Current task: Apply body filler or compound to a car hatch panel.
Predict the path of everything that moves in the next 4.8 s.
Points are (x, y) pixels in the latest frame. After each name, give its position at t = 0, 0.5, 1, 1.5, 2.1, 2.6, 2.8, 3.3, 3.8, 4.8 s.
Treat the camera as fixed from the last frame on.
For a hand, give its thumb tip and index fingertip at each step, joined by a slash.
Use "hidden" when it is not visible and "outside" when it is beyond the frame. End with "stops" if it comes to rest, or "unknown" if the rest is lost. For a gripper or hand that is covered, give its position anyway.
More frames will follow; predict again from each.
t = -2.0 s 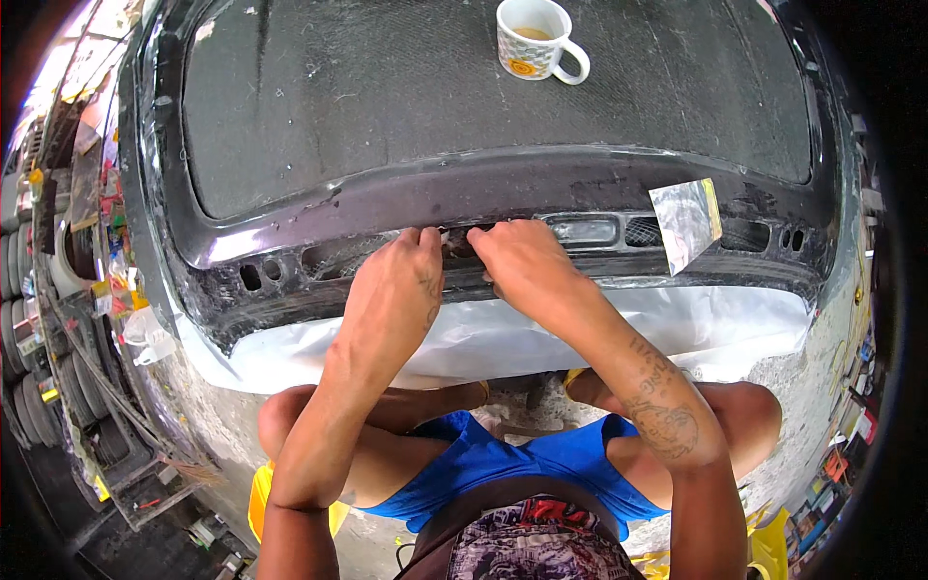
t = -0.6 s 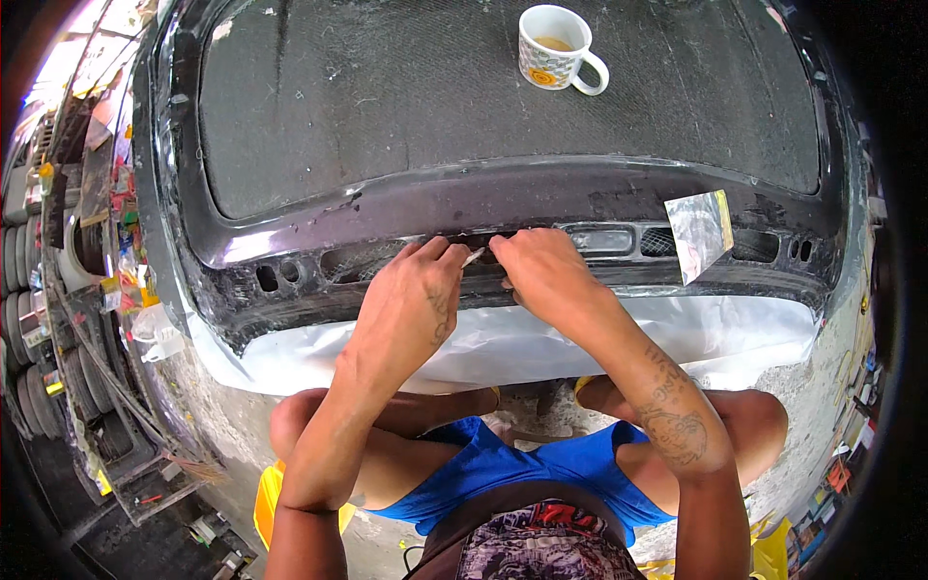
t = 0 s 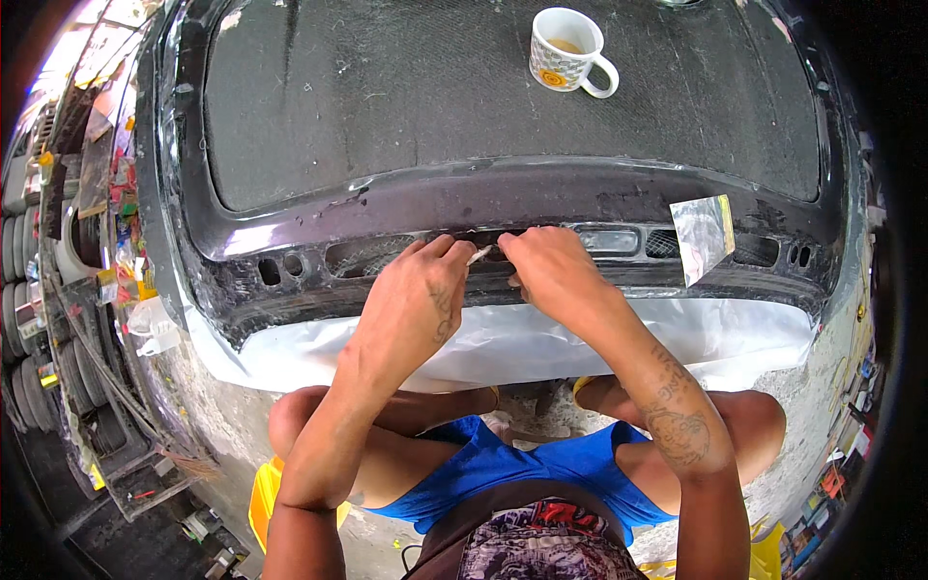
white filler spatula with red logo: (478, 255) (479, 254) (479, 252) (482, 252) (482, 255) (478, 258) (479, 262) (470, 261) (463, 262) (459, 261)
left hand: (461, 268)/(470, 252) (460, 270)/(470, 252) (458, 271)/(470, 253) (459, 274)/(470, 257) (457, 277)/(469, 264) (454, 280)/(465, 268) (454, 282)/(467, 269) (449, 280)/(463, 263) (442, 283)/(456, 265) (442, 276)/(454, 258)

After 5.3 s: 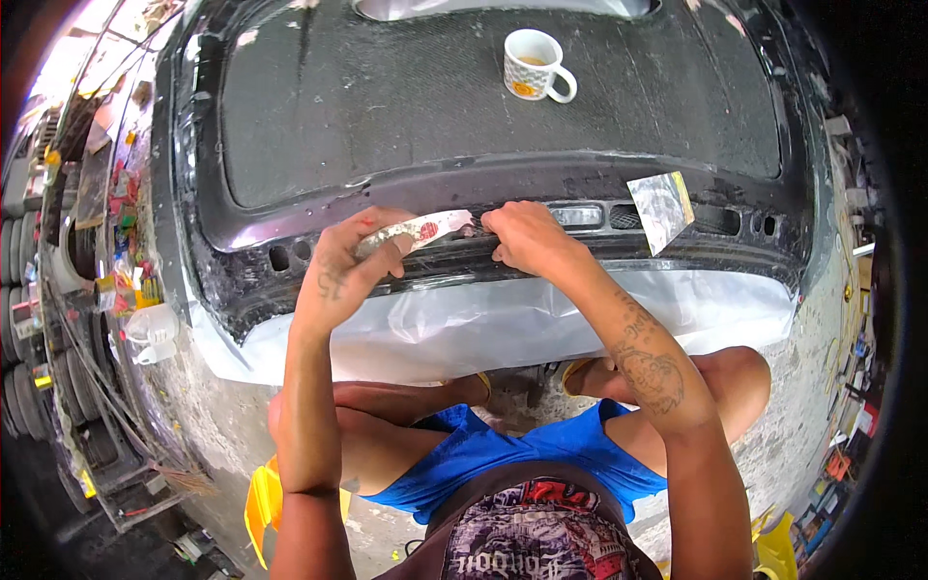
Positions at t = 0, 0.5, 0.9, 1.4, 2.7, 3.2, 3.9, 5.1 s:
white filler spatula with red logo: (412, 233) (366, 251) (186, 370) (380, 425) hidden hidden hidden hidden
left hand: (403, 245)/(413, 233) (345, 242)/(374, 220) (186, 390)/(186, 356) (398, 424)/(391, 419) (331, 330)/(330, 317) (468, 266)/(464, 245) (478, 264)/(467, 257) (479, 257)/(484, 236)
right hand: (503, 249)/(500, 235) (509, 248)/(504, 225) (514, 243)/(510, 214) (530, 214)/(519, 181) (508, 251)/(507, 227) (506, 250)/(504, 226) (502, 248)/(501, 224) (596, 235)/(611, 214)

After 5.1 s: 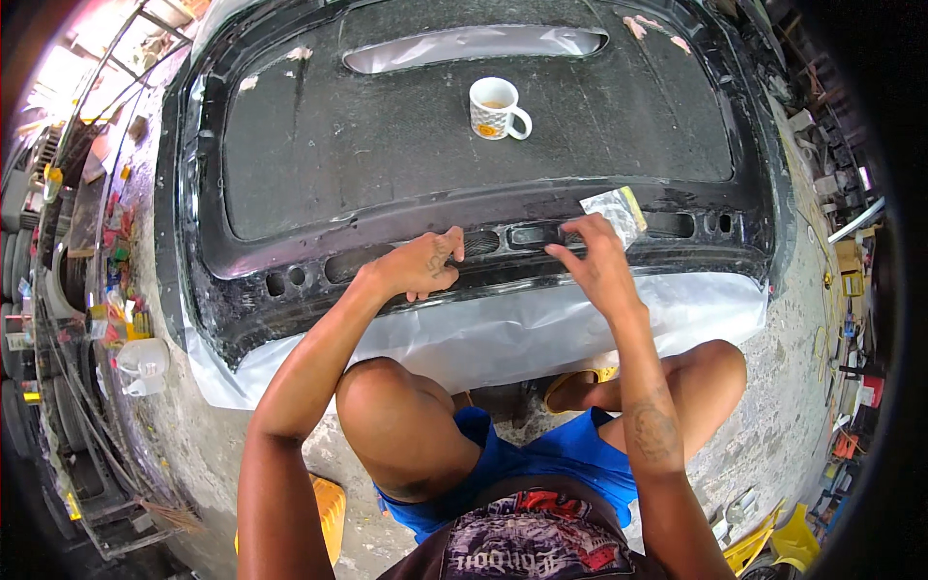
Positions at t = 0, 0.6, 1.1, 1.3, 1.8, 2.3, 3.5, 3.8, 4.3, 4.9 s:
left hand: (451, 277)/(455, 259) (447, 276)/(448, 256) (445, 275)/(447, 259) (445, 273)/(447, 257) (445, 272)/(448, 258) (443, 262)/(447, 250) (348, 449)/(346, 442) (366, 474)/(365, 471) (418, 460)/(405, 459) (399, 452)/(384, 453)
right hand: (552, 249)/(565, 229) (497, 267)/(488, 250) (491, 264)/(483, 257) (492, 267)/(479, 254) (496, 271)/(494, 266) (499, 251)/(468, 250) (518, 251)/(483, 245) (535, 251)/(491, 235) (543, 258)/(499, 235) (506, 264)/(485, 254)

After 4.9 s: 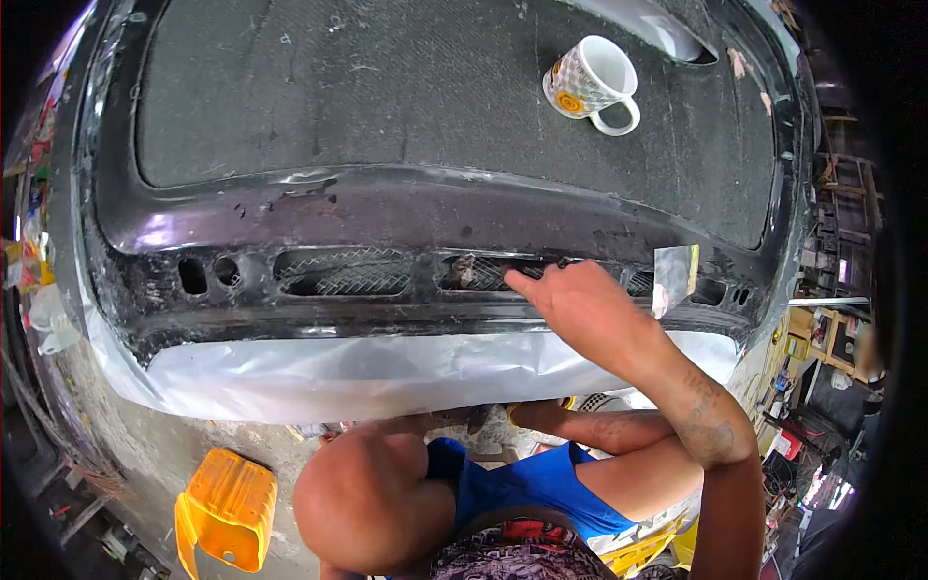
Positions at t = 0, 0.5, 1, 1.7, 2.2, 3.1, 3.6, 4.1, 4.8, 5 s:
white filler spatula with red logo: hidden hidden hidden (162, 482) (676, 206) (693, 207) (706, 257) (679, 280) stops
left hand: (338, 441)/(320, 439) (315, 467)/(302, 465) (292, 481)/(284, 476) (145, 448)/(128, 415) (684, 230)/(674, 204) (701, 244)/(697, 212) (706, 269)/(708, 255) (665, 280)/(669, 269) (670, 264)/(672, 266) (667, 262)/(665, 266)
right hand: (547, 299)/(519, 275) (540, 356)/(524, 292) (545, 319)/(525, 295) (481, 288)/(461, 263) (466, 299)/(456, 285) (415, 293)/(427, 283) (444, 295)/(440, 274) (465, 302)/(453, 282) (479, 306)/(465, 288) (482, 306)/(467, 285)

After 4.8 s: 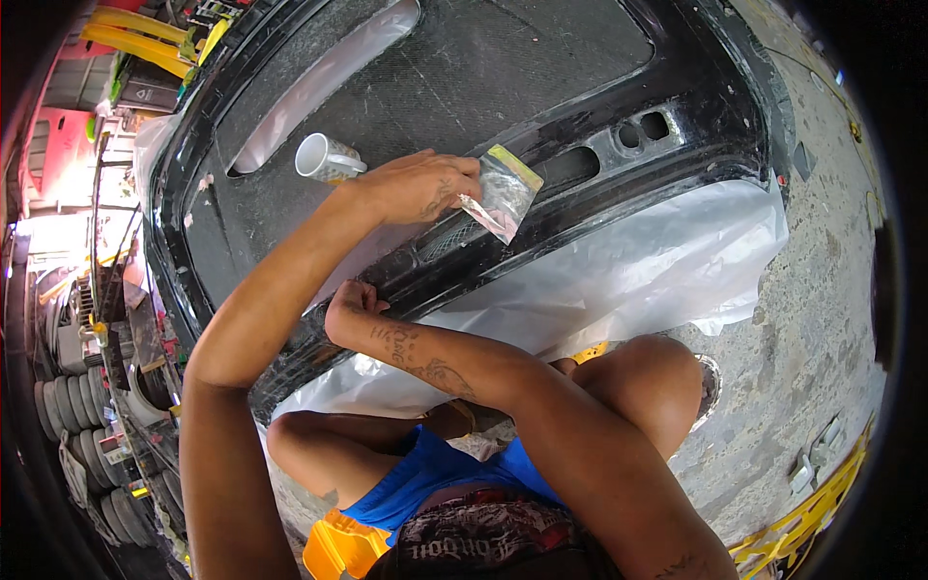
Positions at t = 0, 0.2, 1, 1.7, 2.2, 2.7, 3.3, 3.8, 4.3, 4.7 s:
white filler spatula with red logo: (474, 210) (476, 209) (418, 212) (291, 358) (287, 365) (264, 373) (315, 330) (337, 306) (345, 299) (344, 298)
left hand: (457, 205)/(472, 201) (455, 205)/(470, 206) (408, 229)/(413, 219) (292, 360)/(298, 359) (288, 369)/(292, 369) (266, 380)/(270, 377) (316, 341)/(316, 331) (333, 324)/(330, 318) (338, 316)/(341, 301) (337, 317)/(340, 302)
right hand: (390, 323)/(384, 315) (392, 322)/(385, 313) (391, 321)/(389, 314) (390, 288)/(383, 285) (398, 285)/(384, 283) (394, 294)/(379, 290) (389, 297)/(382, 294) (382, 288)/(377, 285) (395, 278)/(373, 279) (384, 287)/(387, 282)

